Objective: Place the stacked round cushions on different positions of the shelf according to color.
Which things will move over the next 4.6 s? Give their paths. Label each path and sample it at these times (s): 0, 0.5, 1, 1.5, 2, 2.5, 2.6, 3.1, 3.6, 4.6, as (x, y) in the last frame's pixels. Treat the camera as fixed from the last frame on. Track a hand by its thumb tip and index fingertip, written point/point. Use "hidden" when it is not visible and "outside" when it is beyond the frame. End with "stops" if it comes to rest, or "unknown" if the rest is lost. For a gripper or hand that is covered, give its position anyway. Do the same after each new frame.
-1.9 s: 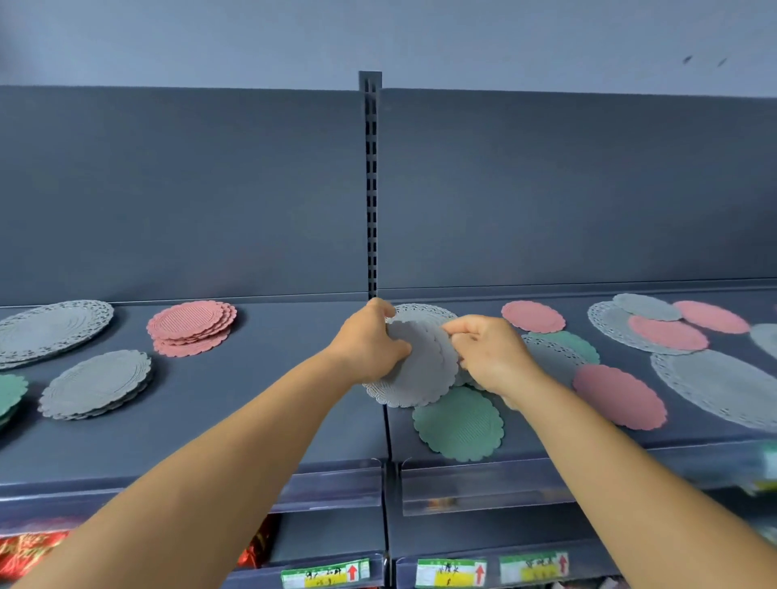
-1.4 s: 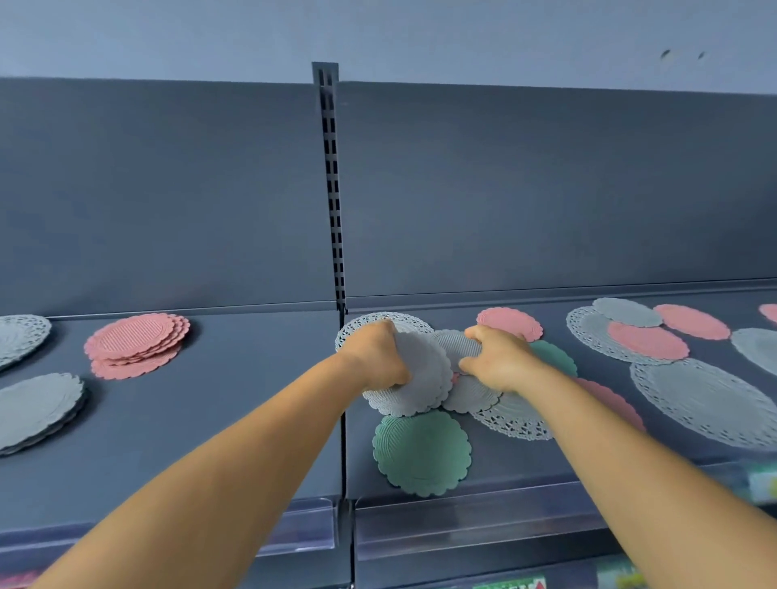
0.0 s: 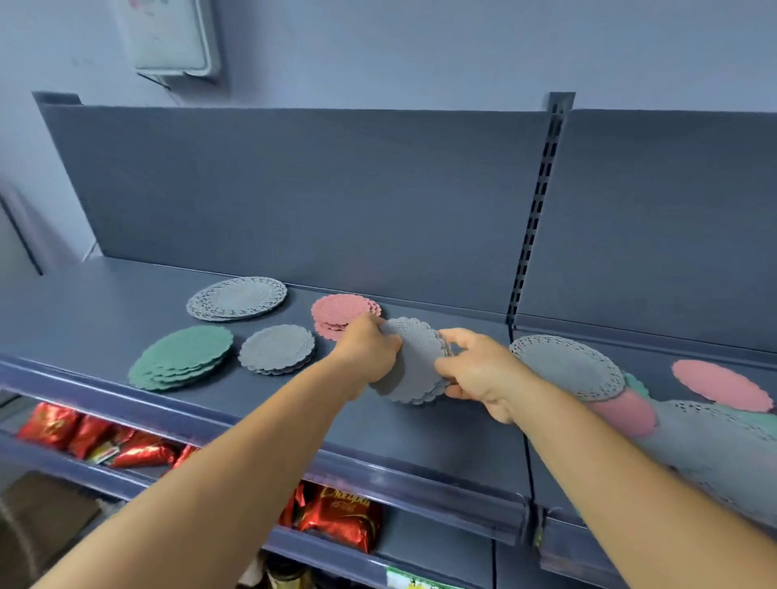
stack of gray scalloped coasters: (409, 361) (282, 337) (272, 337) stops
green scalloped coaster: (598, 481) (598, 481) (598, 481) (598, 481) (598, 481) (589, 427) (586, 408) (555, 377) (540, 380) (701, 411)
green scalloped coaster: (634, 385) (634, 385) (634, 385) (634, 385) (634, 385) (634, 385) (634, 385) (634, 385) (602, 378) (737, 421)
left hand: (395, 332)/(394, 327) (263, 326)/(264, 320) (329, 346)/(334, 333) (519, 411)/(509, 379) (641, 510)/(597, 430) (600, 400)/(589, 391) (591, 375)/(579, 369) (548, 346)/(542, 345) (531, 352)/(523, 352) (690, 381)/(685, 371)
right hand: (436, 362)/(425, 338) (298, 346)/(298, 331) (344, 353)/(354, 327) (534, 411)/(533, 378) (684, 460)/(661, 414) (659, 440)/(640, 406) (646, 425)/(638, 401) (592, 418)/(589, 382) (599, 391)/(609, 362) outside

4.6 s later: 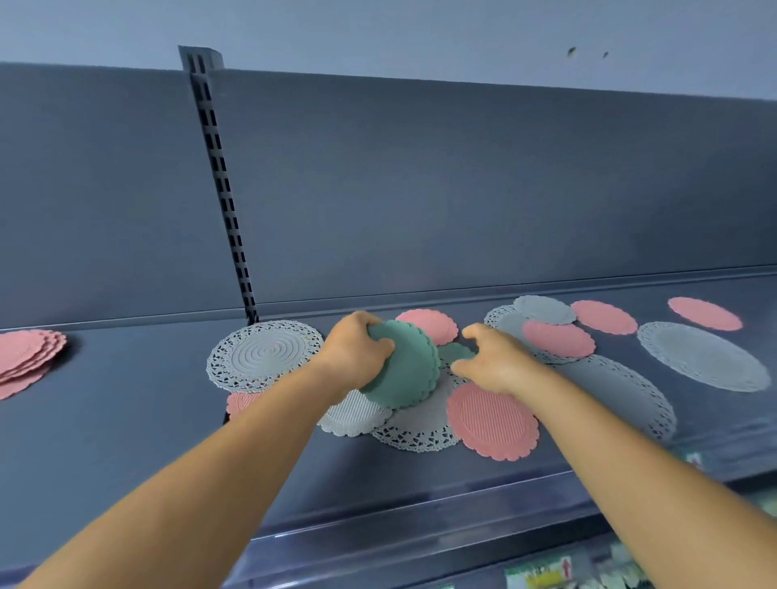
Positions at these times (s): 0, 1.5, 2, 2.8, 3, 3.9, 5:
green scalloped coaster: (397, 363) (421, 359) (178, 400) outside outside outside hidden
gray lace-edged round mat: (266, 355) (266, 355) (266, 355) (266, 355) (266, 355) (266, 355) (282, 348)
left hand: (388, 338)/(388, 329) (402, 336)/(399, 327) (159, 382)/(160, 352) outside outside outside (289, 374)/(265, 353)
right hand: (455, 366)/(462, 336) (437, 336)/(434, 319) (214, 383)/(233, 352) outside outside outside (301, 364)/(319, 344)

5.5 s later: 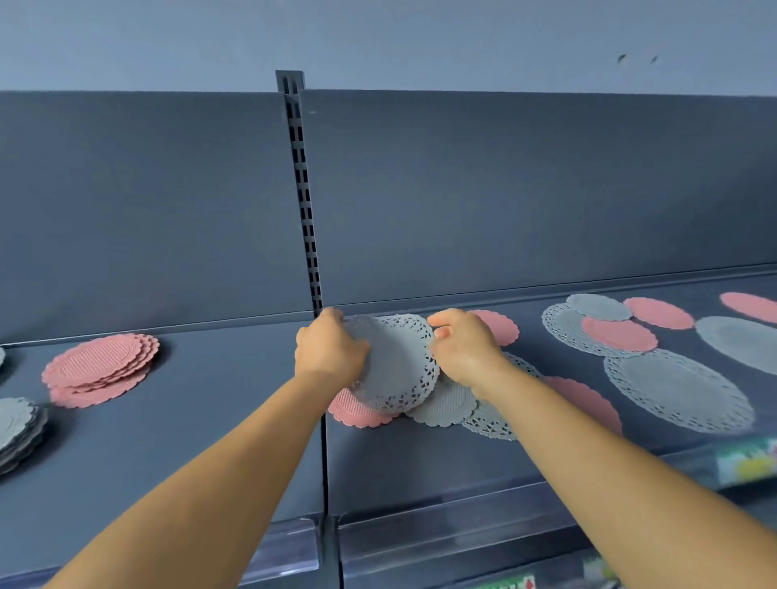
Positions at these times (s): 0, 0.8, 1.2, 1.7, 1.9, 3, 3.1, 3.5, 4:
gray lace-edged round mat: (388, 362) (443, 340) (491, 325) (556, 300) (566, 305) (636, 330) (667, 332) hidden hidden
gray lace-edged round mat: (500, 401) (506, 374) (546, 312) hidden hidden hidden hidden hidden hidden
gray lace-edged round mat: (677, 390) (677, 390) (677, 390) (677, 390) (663, 391) (708, 339) (723, 343) (732, 348) (715, 351)
left hand: (360, 340)/(345, 323) (416, 324)/(423, 328) (478, 306)/(480, 314) (558, 280)/(558, 290) (558, 285)/(563, 297) (628, 303)/(641, 308) (674, 288)/(674, 305) (696, 328)/(687, 309) (681, 326)/(677, 309)
right hand: (448, 341)/(437, 326) (522, 328)/(508, 317) (568, 300)/(551, 300) (663, 372)/(656, 338) (676, 403)/(693, 361) (757, 327)/(770, 305) outside outside outside

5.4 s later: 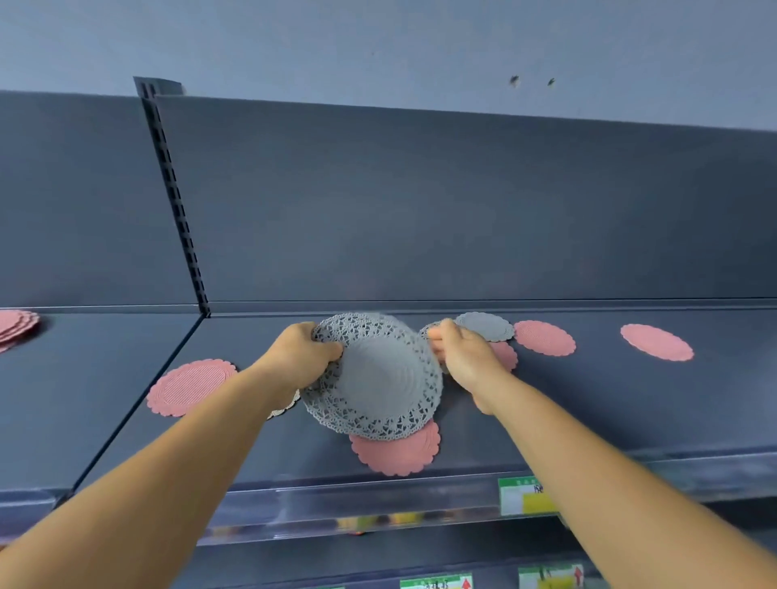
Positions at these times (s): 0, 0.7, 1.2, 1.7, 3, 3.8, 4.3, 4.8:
gray lace-edged round mat: (371, 375) (368, 377) (358, 375) (306, 374) outside outside hidden hidden
gray lace-edged round mat: (432, 336) (445, 342) (380, 343) (352, 339) outside outside outside outside
pink scalloped coaster: (500, 356) (500, 356) (443, 348) (389, 341) hidden hidden hidden (378, 357)
left hand: (341, 346)/(342, 343) (334, 354)/(340, 352) (328, 334)/(327, 346) (306, 349)/(300, 336) outside outside outside outside
right hand: (443, 324)/(426, 343) (450, 358)/(462, 369) (409, 335)/(395, 344) (367, 354)/(398, 311) outside outside outside outside/(32, 347)

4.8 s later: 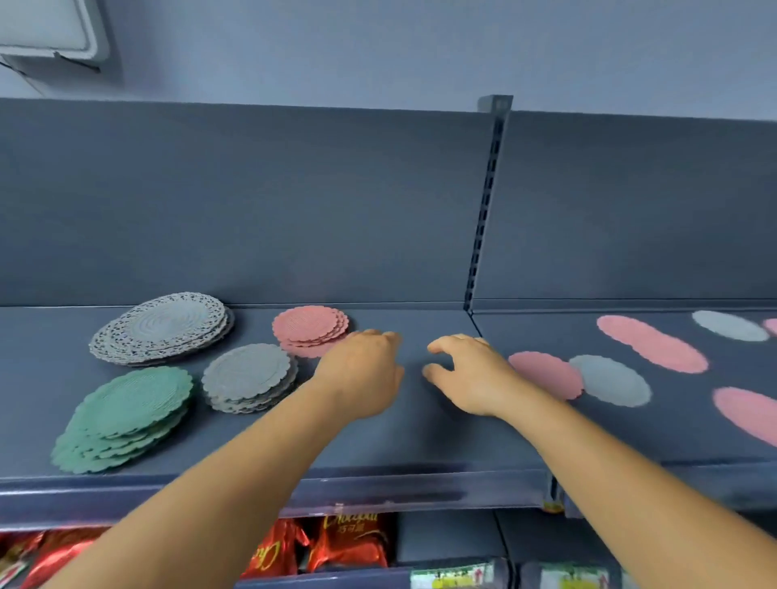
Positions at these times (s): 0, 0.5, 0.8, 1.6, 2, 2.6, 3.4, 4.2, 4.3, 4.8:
pink scalloped coaster: (545, 375) (545, 375) (549, 379) (630, 342) (613, 338) (678, 343) (709, 335) outside (775, 328) outside
pink scalloped coaster: (628, 330) (628, 330) (628, 330) (633, 338) (627, 337) (684, 353) (714, 340) hidden hidden hidden
pink scalloped coaster: (670, 352) (670, 352) (670, 352) (666, 355) (645, 343) (706, 358) (741, 346) hidden hidden hidden
larger pink scalloped coaster: (749, 414) (749, 414) (749, 414) (749, 414) (749, 414) (749, 414) outside outside outside hidden
pink scalloped coaster: (771, 327) (771, 327) (771, 327) (771, 327) (771, 327) (771, 327) (771, 327) outside outside outside
left hand: (395, 359)/(392, 338) (565, 379)/(542, 351) (575, 391)/(538, 335) (626, 315)/(622, 314) (603, 315)/(602, 311) (665, 322)/(664, 313) (690, 310)/(685, 301) (770, 304)/(751, 298) (767, 307)/(748, 300) outside
right hand: (422, 360)/(426, 338) (605, 365)/(585, 343) (645, 361)/(620, 335) (691, 351)/(680, 336) (652, 336)/(653, 323) (727, 327)/(712, 314) outside outside outside outside

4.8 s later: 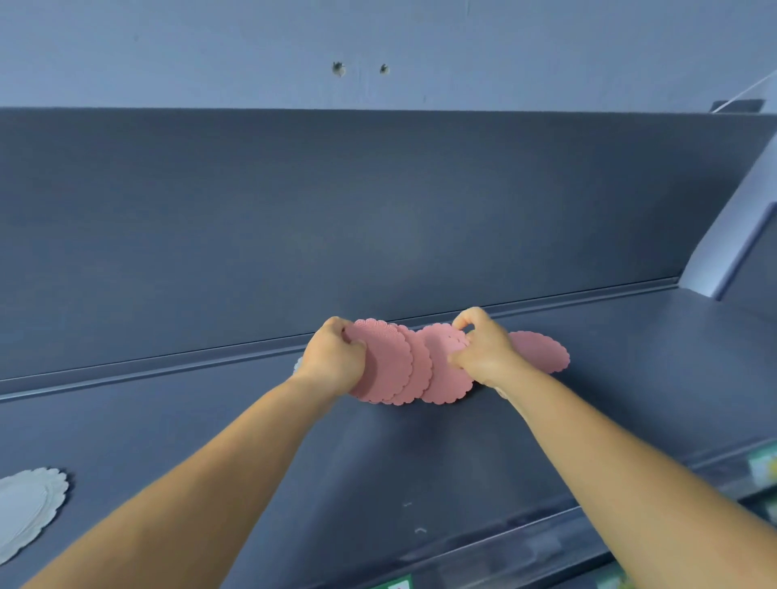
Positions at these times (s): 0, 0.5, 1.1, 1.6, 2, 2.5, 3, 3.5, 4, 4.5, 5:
pink scalloped coaster: (376, 361) (447, 358) (445, 360) (396, 351) (213, 392) outside outside outside outside stops
pink scalloped coaster: (441, 363) (481, 364) (482, 366) hidden hidden hidden hidden hidden hidden hidden hidden
pink scalloped coaster: (537, 352) (526, 359) (526, 356) (450, 348) hidden hidden hidden hidden hidden hidden hidden
left hand: (355, 339)/(358, 331) (431, 332)/(435, 326) (432, 335)/(434, 328) (374, 333)/(376, 326) (143, 391)/(146, 370) outside outside outside outside outside outside/(49, 454)
right hand: (460, 356)/(453, 329) (546, 364)/(555, 356) (545, 361)/(550, 320) (459, 334)/(441, 311) (236, 344)/(209, 370) outside outside outside outside outside (39, 510)/(89, 437)

